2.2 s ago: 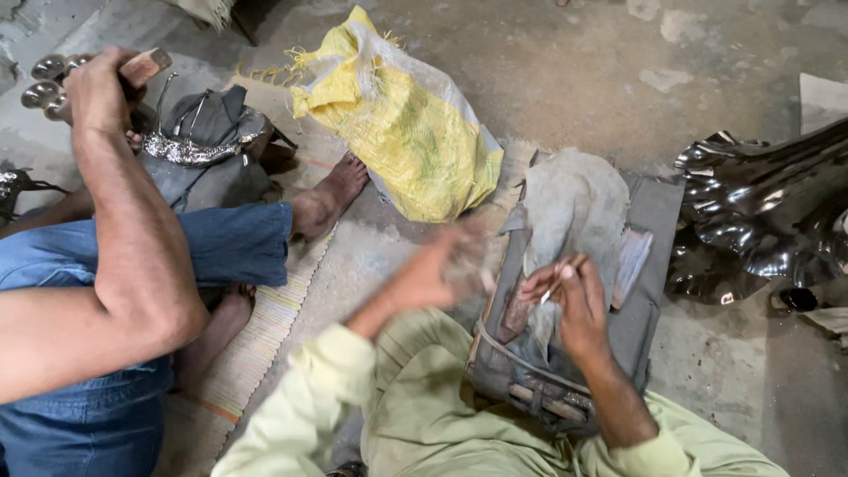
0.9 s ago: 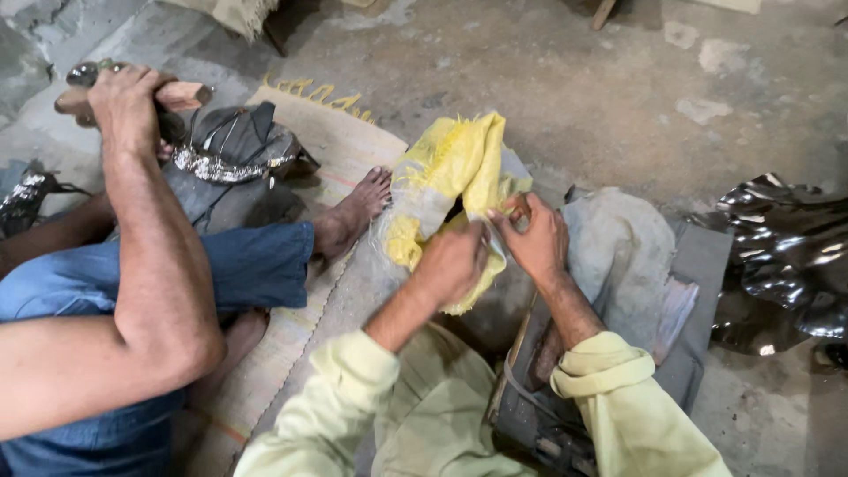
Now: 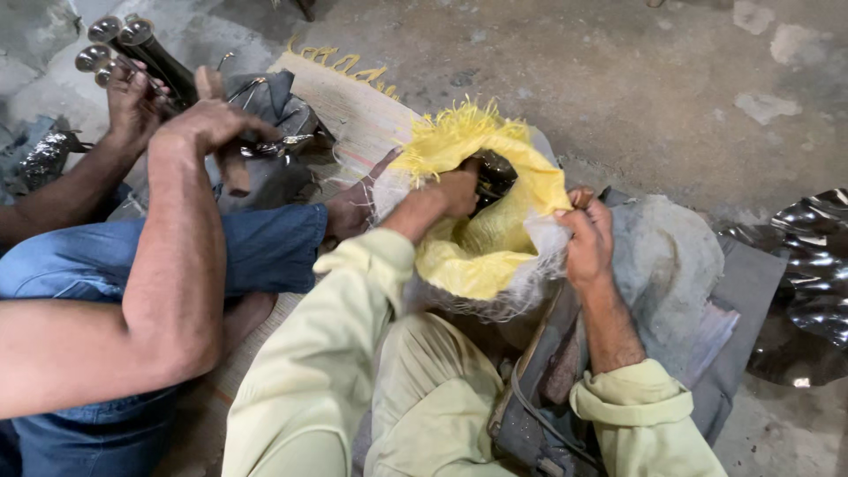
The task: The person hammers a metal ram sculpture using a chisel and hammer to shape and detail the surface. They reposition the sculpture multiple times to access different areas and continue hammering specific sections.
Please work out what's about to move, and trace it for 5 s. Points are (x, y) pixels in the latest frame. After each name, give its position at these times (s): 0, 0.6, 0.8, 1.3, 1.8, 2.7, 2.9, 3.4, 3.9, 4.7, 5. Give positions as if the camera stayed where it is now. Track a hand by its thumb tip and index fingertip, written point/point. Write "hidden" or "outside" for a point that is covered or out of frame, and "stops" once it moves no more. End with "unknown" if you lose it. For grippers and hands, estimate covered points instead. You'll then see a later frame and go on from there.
yellow and white woven sack: (473, 209) (477, 199) (477, 193) (480, 201) (461, 207) (466, 213) stops
dark shiny metal ram sculpture: hidden hidden (480, 166) (482, 185) (440, 215) (649, 401) (648, 415) (628, 377) (627, 393) (667, 380) (672, 377)
thin wooden-handled engraving chisel: (580, 199) (572, 202) (573, 198) (582, 194) (541, 214) (755, 456) (770, 461) (760, 419) (738, 428) (719, 467) outside
left hand: (470, 191)/(476, 166) (464, 156)/(466, 143) (472, 140)/(476, 131) (415, 166)/(456, 152) (304, 266)/(339, 246) outside outside (511, 371)/(508, 366) (522, 401)/(519, 395) (645, 476)/(668, 462) outside/(662, 469)
right hand: (563, 207)/(564, 202) (553, 212)/(554, 209) (553, 205)/(552, 201) (558, 196)/(559, 192) (522, 218)/(527, 194) (748, 448)/(738, 388) (772, 464)/(735, 394) (803, 419)/(712, 352) (744, 423)/(697, 368) outside/(708, 453) (654, 471)/(660, 448)

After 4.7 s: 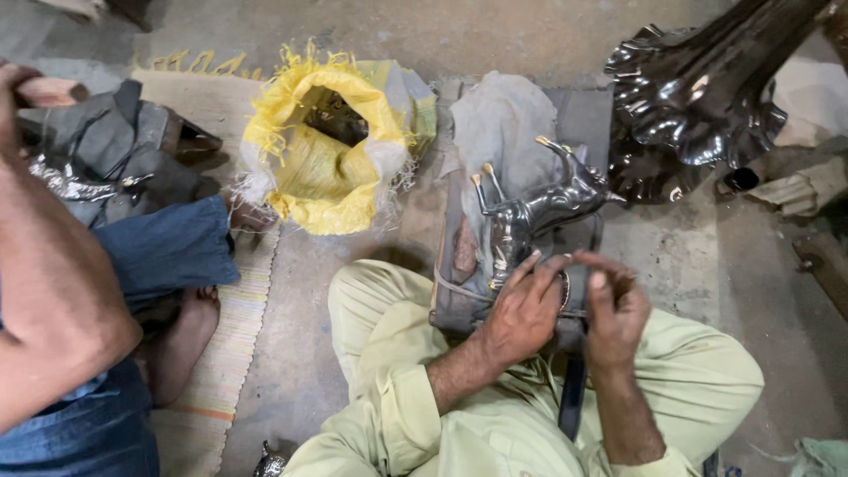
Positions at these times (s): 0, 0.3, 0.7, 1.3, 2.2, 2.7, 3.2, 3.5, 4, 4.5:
dark shiny metal ram sculpture: (541, 216) (549, 215) (558, 229) (544, 230) (546, 240) (550, 232) (557, 231) (558, 248) (575, 235) (557, 235)
light grey cloth rag: (504, 139) (504, 139) (504, 149) (495, 144) (520, 194) (513, 191) (517, 164) (572, 168) (504, 209) (480, 182)
thin wooden-handled engraving chisel: (596, 264) (588, 301) (576, 304) (617, 284) (617, 285) (613, 290) (637, 283) (645, 284) (648, 276) (684, 289)
left hand: (549, 295)/(559, 276) (556, 327)/(557, 283) (480, 105)/(444, 93) (484, 113)/(489, 95) (520, 255)/(539, 231) (510, 265)/(519, 247) (513, 203)/(520, 187) (596, 222)/(625, 191) (488, 270)/(526, 269) (438, 160)/(433, 117)
right hand: (593, 275)/(589, 259) (560, 292)/(563, 275) (551, 293)/(549, 286) (594, 281)/(589, 269) (585, 277)/(585, 280) (588, 275)/(583, 286) (609, 274)/(609, 282) (615, 273)/(615, 278) (622, 263)/(619, 282) (633, 275)/(634, 282)

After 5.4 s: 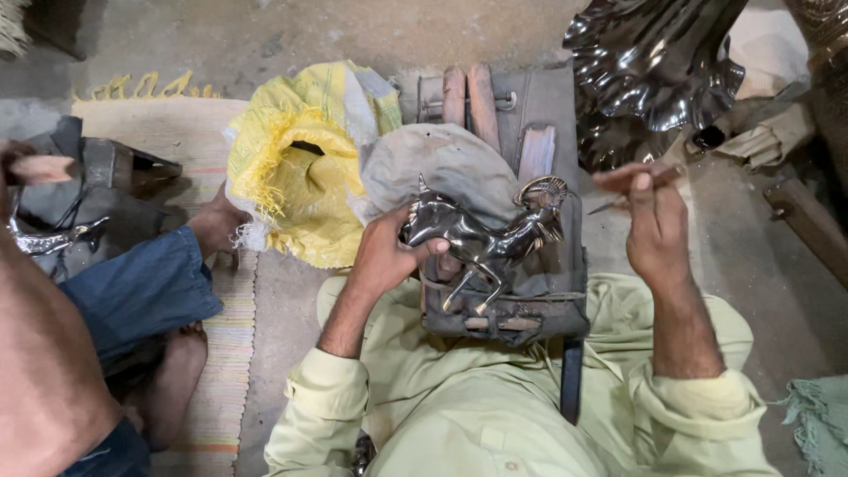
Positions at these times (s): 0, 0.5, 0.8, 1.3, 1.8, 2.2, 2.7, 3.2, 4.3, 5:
dark shiny metal ram sculpture: (474, 238) (482, 249) (483, 249) (484, 246) (481, 244) (482, 244) (483, 244) (480, 245) (517, 279) (497, 242)
thin wooden-handled engraving chisel: (639, 189) (606, 236) (610, 230) (600, 228) (595, 226) (598, 228) (595, 228) (632, 221) (596, 263) (611, 256)
left hand: (445, 247)/(424, 204) (452, 259)/(420, 195) (454, 263)/(422, 197) (453, 259)/(423, 193) (451, 255)/(421, 191) (451, 253)/(425, 189) (452, 254)/(424, 191) (449, 257)/(416, 194) (485, 322)/(483, 263) (473, 284)/(478, 229)
right hand: (640, 176)/(620, 173) (570, 241)/(580, 219) (562, 237)/(573, 224) (557, 228)/(561, 217) (553, 231)/(555, 221) (557, 238)/(558, 229) (553, 235)/(555, 226) (589, 219)/(594, 211) (565, 253)/(571, 247) (576, 248)/(583, 241)

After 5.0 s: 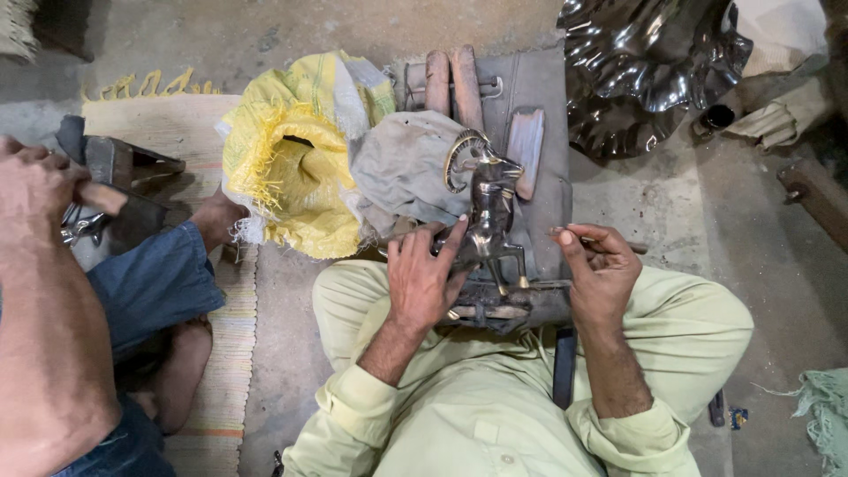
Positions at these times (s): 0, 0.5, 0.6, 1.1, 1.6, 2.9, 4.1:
thin wooden-handled engraving chisel: (602, 242) (574, 220) (572, 220) (573, 217) (574, 217) (569, 252) (584, 235)
left hand: (463, 273)/(464, 217) (466, 285)/(472, 230) (466, 286)/(472, 231) (467, 285)/(471, 230) (466, 284)/(471, 231) (465, 282)/(472, 229) (472, 282)/(479, 230)
right hand: (566, 235)/(573, 228) (533, 215)/(538, 207) (532, 216)/(536, 206) (529, 218)/(530, 210) (531, 224)/(531, 220) (529, 256)/(532, 253) (545, 252)/(544, 247)

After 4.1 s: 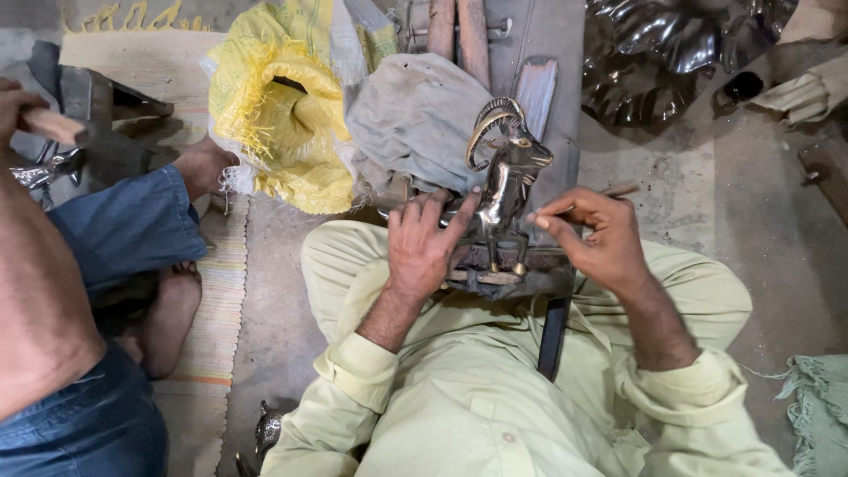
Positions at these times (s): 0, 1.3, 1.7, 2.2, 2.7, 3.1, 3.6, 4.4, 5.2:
dark shiny metal ram sculpture: (497, 203) (499, 206) (497, 203) (494, 203) (494, 202) (496, 203) (498, 202) (495, 167) (491, 188)
thin wooden-handled engraving chisel: (587, 201) (588, 196) (586, 207) (576, 227) (574, 230) (575, 224) (580, 201) (584, 172) (628, 117)
left hand: (466, 246)/(476, 190) (468, 249)/(479, 191) (467, 250)/(478, 190) (463, 250)/(476, 191) (464, 248)/(476, 190) (467, 247)/(477, 189) (467, 249)/(478, 190) (497, 226)/(464, 164) (435, 153)/(418, 130)
right hand: (544, 218)/(544, 212) (540, 195)/(542, 188) (537, 205)/(541, 200) (533, 221)/(536, 216) (530, 226)/(534, 221) (533, 234)/(531, 226) (541, 225)/(541, 218) (545, 182)/(550, 171) (567, 123)/(575, 106)

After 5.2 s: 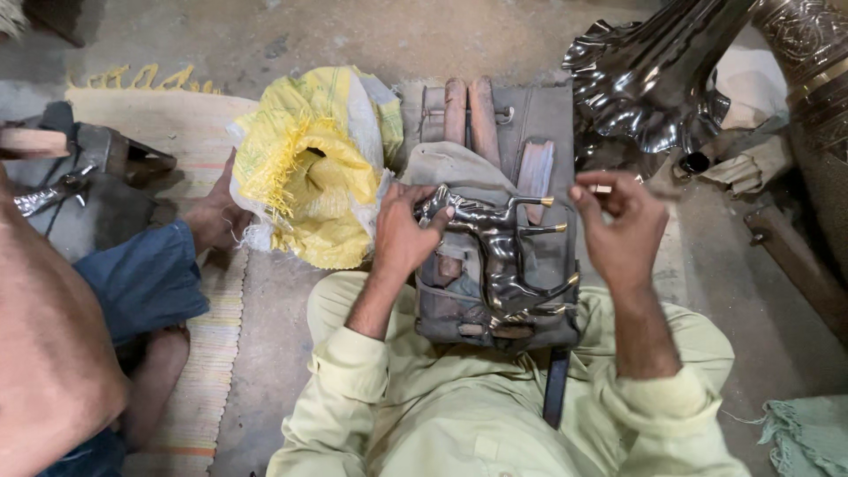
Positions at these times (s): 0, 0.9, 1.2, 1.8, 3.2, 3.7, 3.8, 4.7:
thin wooden-handled engraving chisel: (620, 191) (564, 193) (558, 196) (569, 210) (575, 250) (567, 243) (564, 241) (556, 197)
right hand: (568, 193)/(574, 179) (522, 199)/(523, 198) (523, 204)/(524, 202) (528, 222)/(529, 220) (534, 268)/(537, 265) (539, 278)/(538, 275) (541, 281)/(540, 276) (521, 206)/(525, 202)

